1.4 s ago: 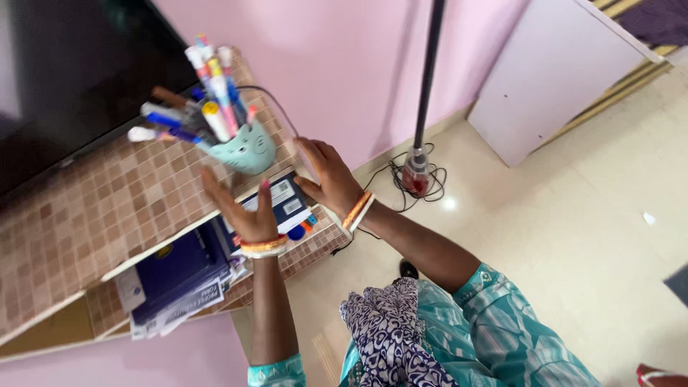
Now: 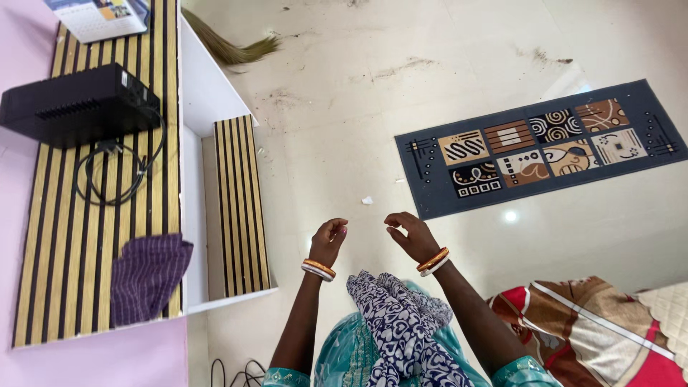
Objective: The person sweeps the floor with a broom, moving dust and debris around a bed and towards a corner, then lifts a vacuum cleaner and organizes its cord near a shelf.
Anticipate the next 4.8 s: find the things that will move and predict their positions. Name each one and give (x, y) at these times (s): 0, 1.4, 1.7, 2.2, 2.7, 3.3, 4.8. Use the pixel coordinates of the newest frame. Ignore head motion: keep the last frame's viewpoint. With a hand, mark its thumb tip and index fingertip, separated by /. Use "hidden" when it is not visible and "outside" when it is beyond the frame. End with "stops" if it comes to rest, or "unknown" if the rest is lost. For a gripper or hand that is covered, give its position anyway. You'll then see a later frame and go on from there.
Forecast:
grass broom with red handle: (210, 38) (210, 38) (210, 38) (188, 42) (198, 50) (218, 31) (327, 168)
left hand: (344, 230)/(344, 223) outside outside outside outside outside (299, 23)/(305, 39)
right hand: (389, 229)/(388, 221) outside outside outside outside outside outside

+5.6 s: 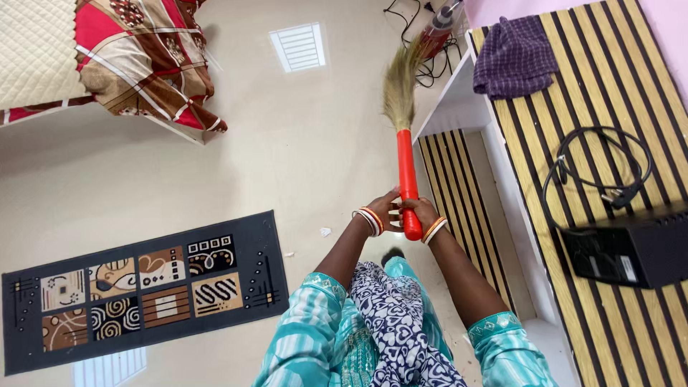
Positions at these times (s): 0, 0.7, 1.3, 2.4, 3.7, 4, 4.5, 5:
grass broom with red handle: (404, 133) (376, 50) (344, 22) outside outside outside outside outside
left hand: (392, 188)/(402, 199) (374, 105)/(378, 107) (380, 74)/(383, 90) outside/(383, 3) outside outside outside outside
right hand: (402, 203)/(400, 203) (378, 102)/(377, 106) (376, 88)/(375, 89) outside outside outside outside outside

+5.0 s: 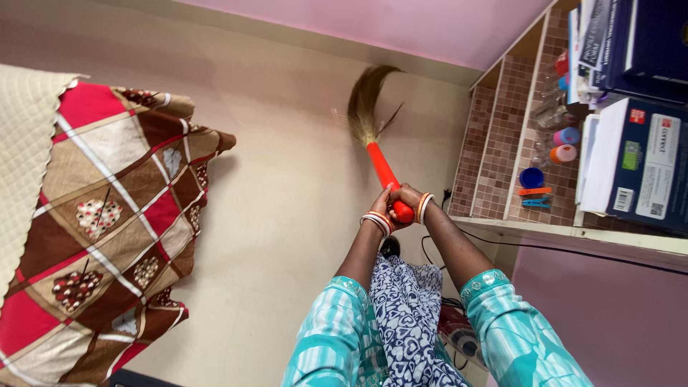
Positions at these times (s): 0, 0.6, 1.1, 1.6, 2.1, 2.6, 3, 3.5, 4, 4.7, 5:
grass broom with red handle: (372, 145) (347, 183) (324, 233) (367, 123) (309, 108) (273, 79) (205, 40) (173, 20) outside (25, 11) outside
left hand: (388, 186)/(400, 193) (393, 236)/(400, 242) (378, 242)/(387, 239) (401, 173)/(408, 174) (380, 131)/(388, 135) (321, 90)/(330, 88) (280, 45)/(287, 45) (231, 16)/(238, 16) outside outside outside
right hand: (389, 200)/(390, 195) (388, 263)/(388, 234) (376, 264)/(371, 239) (391, 182)/(396, 161) (380, 141)/(373, 123) (322, 106)/(320, 94) (274, 40)/(266, 33) (225, 13)/(221, 12) outside outside outside

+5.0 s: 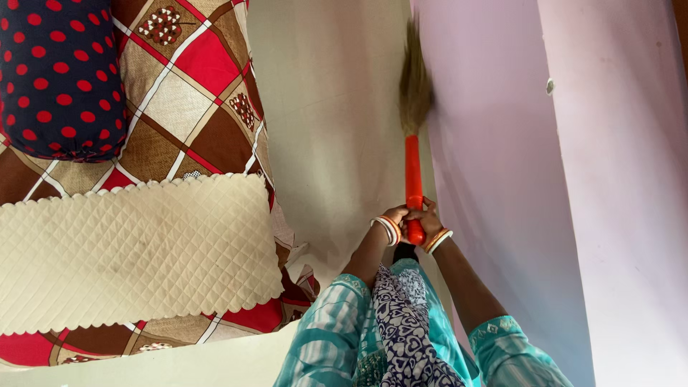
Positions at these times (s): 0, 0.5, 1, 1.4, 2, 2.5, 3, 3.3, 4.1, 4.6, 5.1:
grass broom with red handle: (412, 138) (302, 104) (409, 5) (304, 32) outside outside outside outside outside outside outside
left hand: (414, 206)/(417, 201) (348, 123)/(358, 130) (408, 57)/(416, 59) (353, 53)/(359, 58) outside outside outside outside outside outside outside
right hand: (407, 217)/(419, 196) (353, 129)/(350, 120) (407, 61)/(413, 57) (360, 57)/(357, 53) outside outside outside outside outside outside outside

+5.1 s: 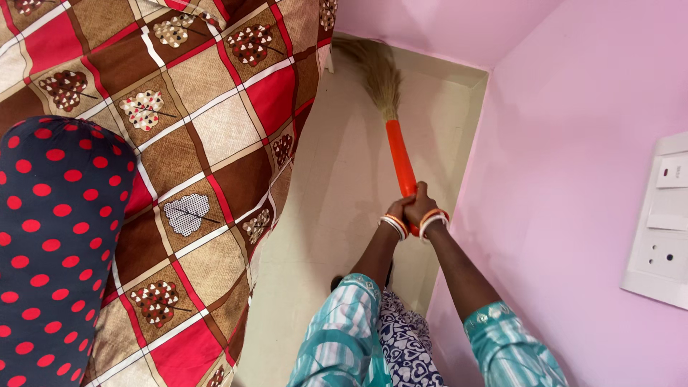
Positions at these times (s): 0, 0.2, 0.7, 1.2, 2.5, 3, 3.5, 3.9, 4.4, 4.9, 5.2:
grass broom with red handle: (392, 123) (376, 124) (366, 149) (293, 205) (330, 340) outside outside outside outside outside outside
left hand: (412, 191)/(421, 195) (403, 174)/(415, 177) (382, 201)/(396, 202) (324, 249)/(338, 250) outside outside outside outside outside outside outside
right hand: (405, 207)/(415, 184) (401, 182)/(408, 164) (376, 208)/(390, 190) (316, 266)/(326, 246) outside outside outside outside outside outside outside

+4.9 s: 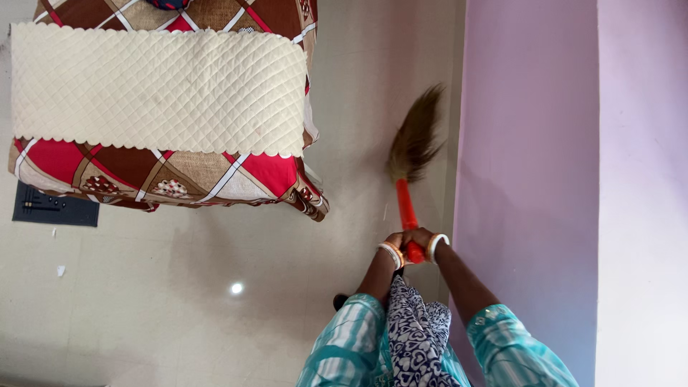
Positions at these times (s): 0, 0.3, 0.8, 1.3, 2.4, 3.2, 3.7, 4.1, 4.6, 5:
grass broom with red handle: (401, 182) (336, 190) (376, 212) (369, 169) (358, 91) (314, 77) (374, 172) (379, 240) (357, 232) (413, 191)
left hand: (415, 231)/(419, 234) (377, 228)/(375, 235) (402, 258)/(411, 261) (407, 231)/(411, 234) (406, 117)/(414, 118) (349, 91)/(358, 89) (409, 209)/(415, 201) (419, 246)/(422, 238) (392, 162)/(385, 170) (403, 145)/(400, 146)
right hand: (401, 241)/(398, 241) (370, 247)/(370, 246) (391, 272)/(391, 276) (401, 246)/(399, 244) (403, 131)/(404, 127) (354, 98)/(349, 107) (423, 209)/(426, 217) (420, 247)/(427, 253) (400, 146)/(400, 157) (410, 127)/(414, 130)

